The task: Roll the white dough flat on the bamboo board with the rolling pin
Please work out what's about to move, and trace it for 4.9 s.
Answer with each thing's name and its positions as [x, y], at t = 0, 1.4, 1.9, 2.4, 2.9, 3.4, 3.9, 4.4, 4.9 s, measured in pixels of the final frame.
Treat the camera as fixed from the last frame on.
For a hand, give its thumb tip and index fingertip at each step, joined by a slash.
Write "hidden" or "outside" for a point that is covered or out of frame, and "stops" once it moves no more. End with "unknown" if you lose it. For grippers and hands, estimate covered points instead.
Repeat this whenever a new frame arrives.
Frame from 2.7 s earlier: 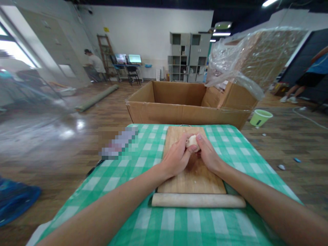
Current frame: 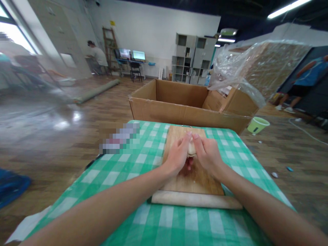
white dough: [191, 147] [192, 147] [191, 156] [193, 145] [191, 150] [193, 146] [194, 141] [194, 146] [187, 143]
left hand: [191, 133]/[195, 150] [188, 130]/[189, 146] [191, 137]/[194, 147] [190, 131]/[195, 145] [191, 135]/[192, 147] [189, 133]/[202, 148] [190, 125]/[193, 144] [192, 128]/[197, 147] [187, 125]/[185, 139]
right hand: [194, 135]/[193, 152] [194, 133]/[193, 154] [192, 141]/[193, 156] [196, 133]/[195, 147] [187, 134]/[186, 148] [196, 132]/[195, 144] [190, 137]/[190, 137] [197, 133]/[200, 143] [187, 128]/[187, 146]

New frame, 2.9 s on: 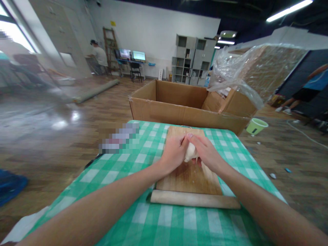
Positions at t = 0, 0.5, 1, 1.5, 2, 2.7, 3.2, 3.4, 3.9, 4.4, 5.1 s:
white dough: [190, 150] [192, 146] [193, 141] [193, 146] [186, 143] [192, 135] [194, 139] [194, 135] [190, 139] [197, 134] [191, 136]
left hand: [190, 136]/[192, 147] [189, 133]/[201, 149] [189, 126]/[192, 144] [191, 128]/[196, 147] [186, 125]/[185, 139] [189, 119]/[191, 131] unknown
right hand: [187, 134]/[185, 148] [196, 133]/[194, 144] [189, 138]/[189, 138] [196, 133]/[199, 144] [187, 129]/[187, 147] [190, 119]/[188, 125] [190, 126]/[188, 132] [194, 121]/[193, 131] [188, 130]/[189, 131] [191, 131]/[196, 135] [190, 124]/[189, 134]

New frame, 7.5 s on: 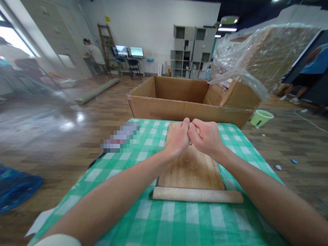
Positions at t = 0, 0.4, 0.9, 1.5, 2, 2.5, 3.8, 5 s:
white dough: [190, 137] [189, 134] [197, 131] [195, 132] [193, 130] [199, 131] [191, 136] [192, 135]
left hand: [189, 119]/[189, 133] [187, 116]/[189, 131] [196, 119]/[193, 127] [192, 117]/[195, 130] [190, 111]/[189, 131] [197, 118]/[197, 130] [189, 119]/[193, 134] [189, 118]/[187, 134]
right hand: [190, 126]/[196, 136] [189, 123]/[195, 135] [189, 122]/[194, 133] [193, 116]/[191, 130] [183, 127]/[190, 133] [193, 119]/[198, 130] [190, 126]/[194, 134] [191, 117]/[194, 133]

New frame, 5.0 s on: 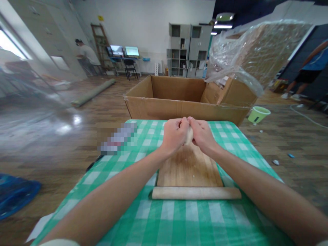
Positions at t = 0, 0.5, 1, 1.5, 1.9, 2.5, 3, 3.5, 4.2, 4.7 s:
left hand: [186, 118]/[184, 133] [188, 116]/[187, 133] [184, 117]/[181, 132] [186, 115]/[185, 133] [188, 116]/[191, 135] [186, 117]/[190, 134] [188, 116]/[191, 130] [187, 118]/[189, 133] [188, 117]/[188, 132] [183, 115]/[188, 126]
right hand: [188, 117]/[192, 133] [193, 113]/[197, 132] [193, 116]/[198, 133] [186, 118]/[193, 135] [191, 118]/[199, 132] [186, 119]/[189, 134] [191, 117]/[193, 129] [192, 118]/[195, 136] [191, 118]/[193, 134] [190, 118]/[190, 133]

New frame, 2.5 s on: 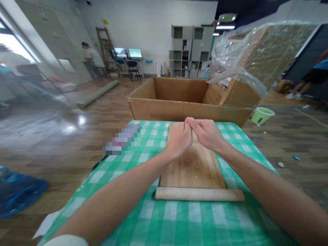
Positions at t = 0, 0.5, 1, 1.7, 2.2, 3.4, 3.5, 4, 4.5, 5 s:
white dough: [194, 135] [194, 134] [194, 137] [192, 137] [191, 132] [189, 138] [189, 138] [195, 127] [193, 134] [193, 123]
left hand: [188, 118]/[192, 135] [191, 118]/[193, 131] [190, 120]/[192, 134] [191, 118]/[190, 133] [186, 116]/[191, 127] [185, 116]/[189, 133] [185, 116]/[187, 134] [186, 116]/[194, 132] [188, 118]/[189, 133] [196, 119]/[196, 123]
right hand: [188, 120]/[191, 135] [194, 118]/[195, 130] [194, 119]/[197, 137] [194, 120]/[195, 135] [193, 119]/[192, 134] [188, 123]/[190, 136] [188, 123]/[190, 138] [199, 114]/[197, 127] [192, 118]/[200, 132] [199, 112]/[202, 127]

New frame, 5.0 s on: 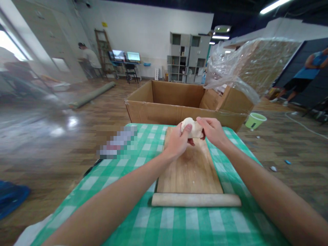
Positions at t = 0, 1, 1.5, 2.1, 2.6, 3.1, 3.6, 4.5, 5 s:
white dough: [192, 128] [192, 131] [193, 129] [193, 128] [191, 132] [186, 147] [188, 139] [189, 149] [187, 151]
left hand: [194, 124]/[194, 128] [200, 131]/[193, 134] [197, 129]/[194, 133] [195, 129]/[193, 128] [193, 122]/[194, 128] [184, 129]/[188, 138] [187, 131]/[188, 131] [185, 133]/[186, 139] [184, 131]/[183, 142]
right hand: [197, 117]/[200, 131] [190, 126]/[198, 140] [190, 124]/[191, 135] [191, 126]/[193, 134] [194, 123]/[194, 140] [186, 129]/[186, 142] [189, 130]/[186, 134] [186, 133]/[186, 141] [186, 137]/[187, 147]

